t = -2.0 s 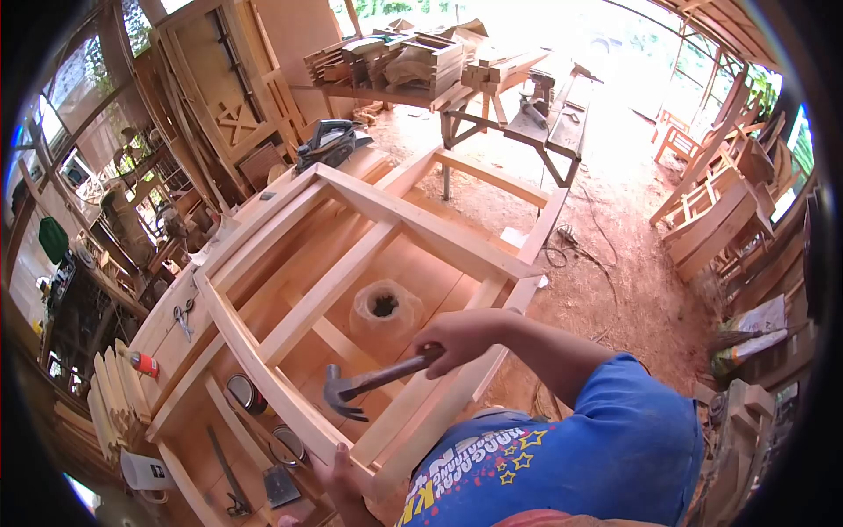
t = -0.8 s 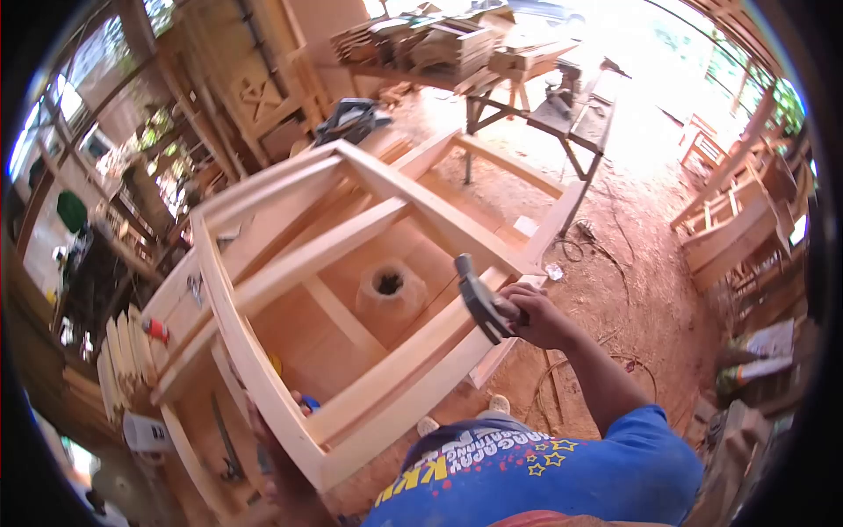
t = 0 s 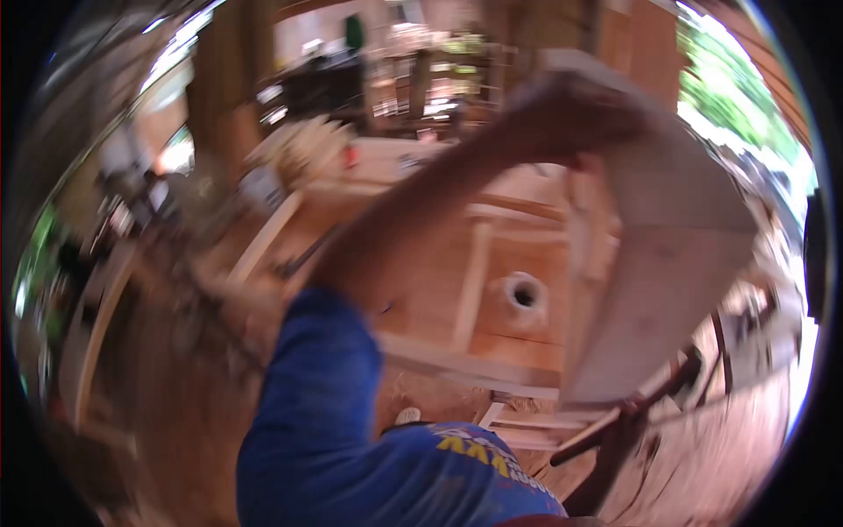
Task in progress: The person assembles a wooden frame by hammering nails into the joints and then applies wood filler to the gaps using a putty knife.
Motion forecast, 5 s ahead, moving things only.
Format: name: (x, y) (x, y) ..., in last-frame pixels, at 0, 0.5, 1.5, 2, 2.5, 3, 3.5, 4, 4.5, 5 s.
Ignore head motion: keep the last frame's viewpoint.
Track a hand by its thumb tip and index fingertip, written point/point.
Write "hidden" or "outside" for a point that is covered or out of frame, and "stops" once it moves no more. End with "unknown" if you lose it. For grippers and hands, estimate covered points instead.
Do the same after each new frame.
claw hammer with wooden handle: (639, 404) (702, 387) (718, 375) (771, 378) hidden hidden hidden hidden hidden (791, 377)
light wooden frame with crossbars: (652, 250) (662, 273) (714, 283) (691, 272) (728, 322) (748, 258) (761, 313) (760, 305) (722, 298) (696, 297)
left hand: (625, 130)/(619, 134) (718, 162)/(699, 170) (674, 380)/(667, 317) (649, 396)/(647, 347) (636, 391)/(634, 347) (634, 391)/(619, 353) (680, 405)/(687, 341) (719, 377)/(714, 332) (691, 360)/(666, 367) (698, 366)/(679, 368)
right hand: (626, 402)/(625, 399) (699, 368)/(698, 356) (689, 381)/(688, 380) (747, 373)/(756, 370) unknown

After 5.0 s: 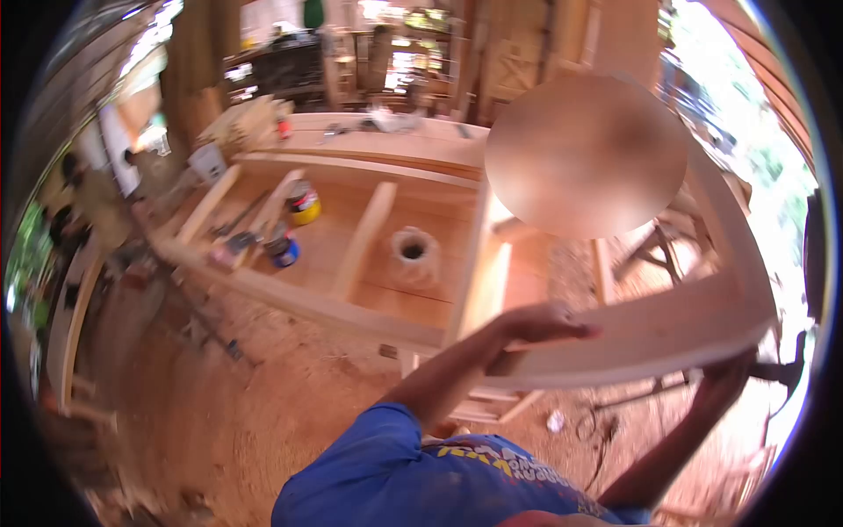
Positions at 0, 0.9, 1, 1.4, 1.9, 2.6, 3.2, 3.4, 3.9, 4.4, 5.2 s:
claw hammer with wooden handle: (757, 372) (642, 455) (622, 461) (596, 465) (545, 423) (537, 429) (529, 457) (517, 459) (452, 452) (426, 467) (377, 518)
light wooden frame with crossbars: (599, 250) (573, 287) (567, 290) (542, 295) (457, 272) (446, 272) (434, 261) (434, 258) (425, 267) (436, 270) (436, 270)
left hand: (592, 334)/(578, 336) (559, 380)/(529, 369) (553, 384)/(520, 372) (532, 398)/(499, 383) (442, 374)/(449, 347) (383, 389)/(399, 362) (370, 378)/(383, 346) (366, 385)/(380, 350) (369, 387)/(376, 356) (252, 278)/(254, 275) (416, 259)/(419, 254)
right hand: (741, 350)/(744, 338) (651, 448)/(649, 430) (634, 454)/(630, 438) (608, 457)/(605, 440) (559, 413)/(552, 404) (541, 414)/(534, 409) (550, 432)/(540, 440) (507, 467)/(505, 478) (446, 463)/(452, 468) (409, 465)/(421, 469) (367, 508)/(370, 518)

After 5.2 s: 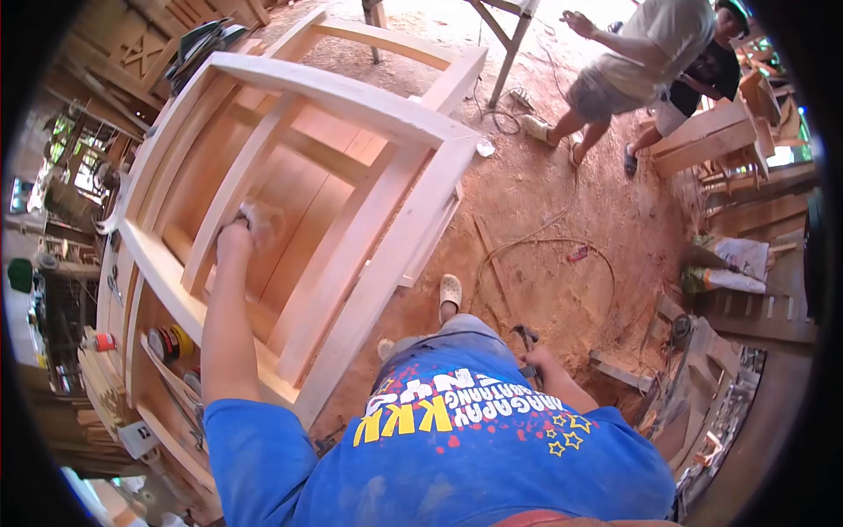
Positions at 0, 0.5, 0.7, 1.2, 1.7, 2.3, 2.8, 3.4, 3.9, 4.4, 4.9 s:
claw hammer with wooden handle: (531, 350) (544, 287) (532, 288) (530, 314) (508, 310) (419, 354) (368, 408) (346, 443) (377, 441) (386, 436) (539, 370)
left hand: (252, 228)/(247, 223) (252, 236)/(247, 235) (251, 224)/(249, 227) (246, 218)/(250, 220) (174, 348)/(161, 325) (403, 419)/(391, 408) (386, 428)/(383, 417) (360, 460)/(356, 451) (378, 460)/(380, 447) (353, 467)/(355, 463) (427, 425)/(431, 422)
right hand: (517, 358)/(529, 357) (533, 294)/(542, 301) (525, 300)/(535, 298) (519, 330)/(530, 328) (509, 330)/(505, 319) (441, 369)/(437, 364) (396, 424)/(406, 415) (374, 455)/(380, 451) (395, 458)/(399, 449) (407, 456)/(403, 440) (538, 388)/(536, 357)

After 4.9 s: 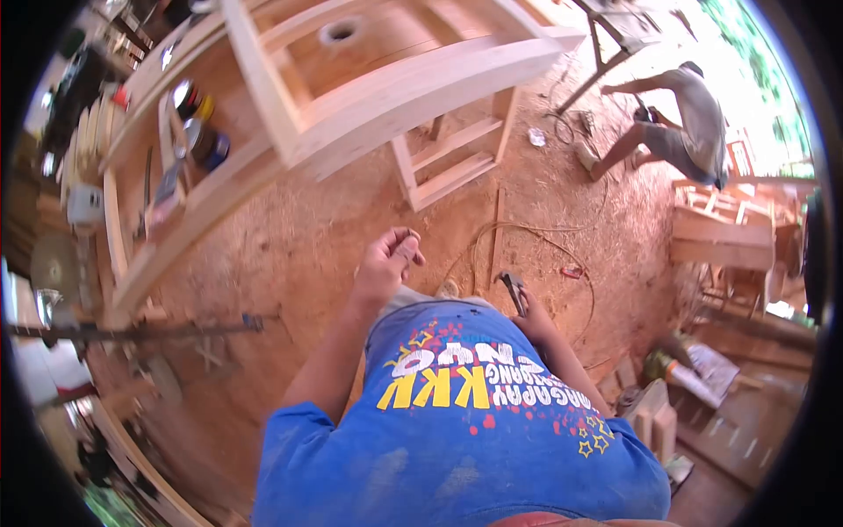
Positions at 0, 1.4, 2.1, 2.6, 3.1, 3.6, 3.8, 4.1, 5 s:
claw hammer with wooden handle: (519, 302) (594, 112) (601, 92) (598, 75) (622, 68) (597, 75) (625, 74) (588, 86) (590, 83)
left hand: (414, 239)/(417, 242) (562, 40)/(551, 42) (560, 49)/(550, 50) (561, 49)/(550, 48) (560, 48)/(550, 48) (557, 49)/(548, 48) (563, 46)/(543, 22) (530, 77)/(510, 35) (544, 74)/(517, 45)
right hand: (511, 320)/(520, 289) (594, 113)/(590, 121) (607, 95)/(601, 102) (605, 77)/(594, 80) (620, 69)/(615, 73) (604, 79)/(597, 82) (619, 72)/(617, 80) (597, 92)/(586, 88) (599, 90)/(594, 92)

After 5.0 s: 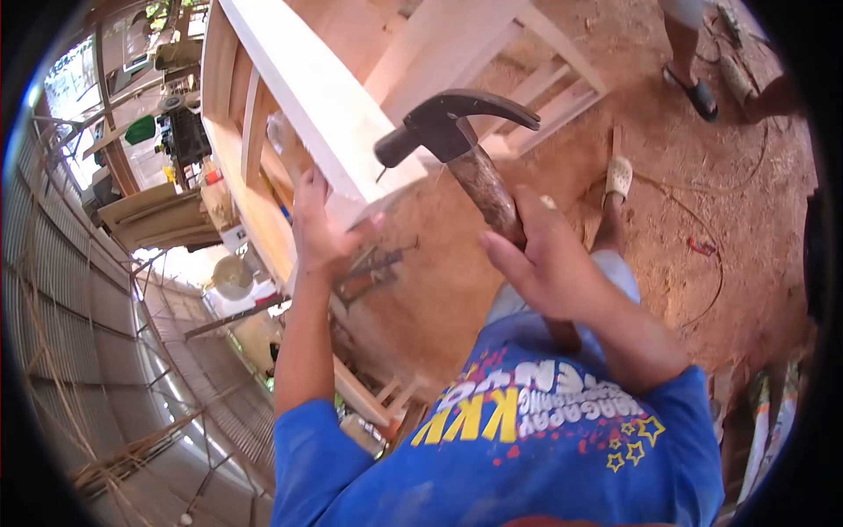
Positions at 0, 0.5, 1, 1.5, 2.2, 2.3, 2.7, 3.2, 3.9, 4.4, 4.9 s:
claw hammer with wooden handle: (490, 198) (589, 156) (667, 197) (621, 194) (590, 173) (573, 183) (519, 193) (505, 201) (601, 207) (596, 209) (575, 217)
left hand: (382, 221)/(344, 169) (379, 223)/(341, 175) (377, 221)/(338, 168) (376, 224)/(337, 172) (377, 226)/(334, 174) (376, 227)/(334, 174) (372, 226)/(335, 180) (329, 243)/(279, 187) (407, 150)/(423, 148) (401, 161)/(407, 153) (407, 172)/(403, 168)
right hand: (501, 227)/(509, 213) (535, 191)/(549, 188) (648, 161)/(629, 155) (548, 199)/(548, 198) (525, 183)/(537, 187) (518, 192)/(528, 190) (468, 226)/(483, 208) (487, 235)/(508, 171) (581, 231)/(612, 154) (578, 237)/(605, 159) (559, 244)/(581, 163)

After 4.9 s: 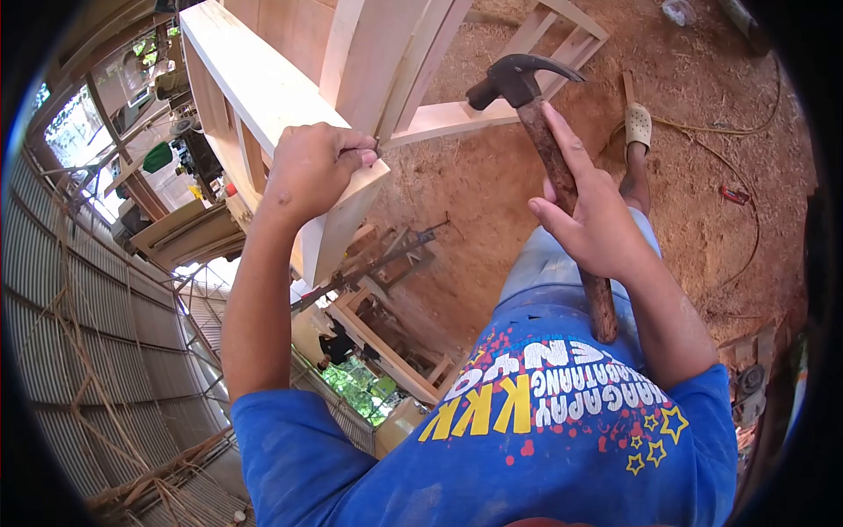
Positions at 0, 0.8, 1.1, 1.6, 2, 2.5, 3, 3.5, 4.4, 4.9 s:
claw hammer with wooden handle: (556, 171) (560, 118) (519, 136) (608, 130) (525, 133) (502, 137) (615, 100) (613, 126) (491, 146) (463, 176)
thin metal nail: (374, 144) (378, 151) (373, 159) stops
left hand: (366, 155)/(366, 151) (362, 159)/(363, 152) (325, 148)/(315, 113) (352, 225)/(308, 179) (371, 212)/(350, 141) (357, 197)/(374, 162) (360, 214)/(281, 164) (350, 226)/(319, 188) stops
right hand: (543, 205)/(551, 106) (509, 146)/(559, 43) (504, 163)/(539, 59) (566, 142)/(607, 54) (516, 167)/(531, 71) (491, 171)/(501, 70) (547, 125)/(615, 39) (544, 148)/(574, 67) (503, 181)/(511, 90) (485, 196)/(477, 120)

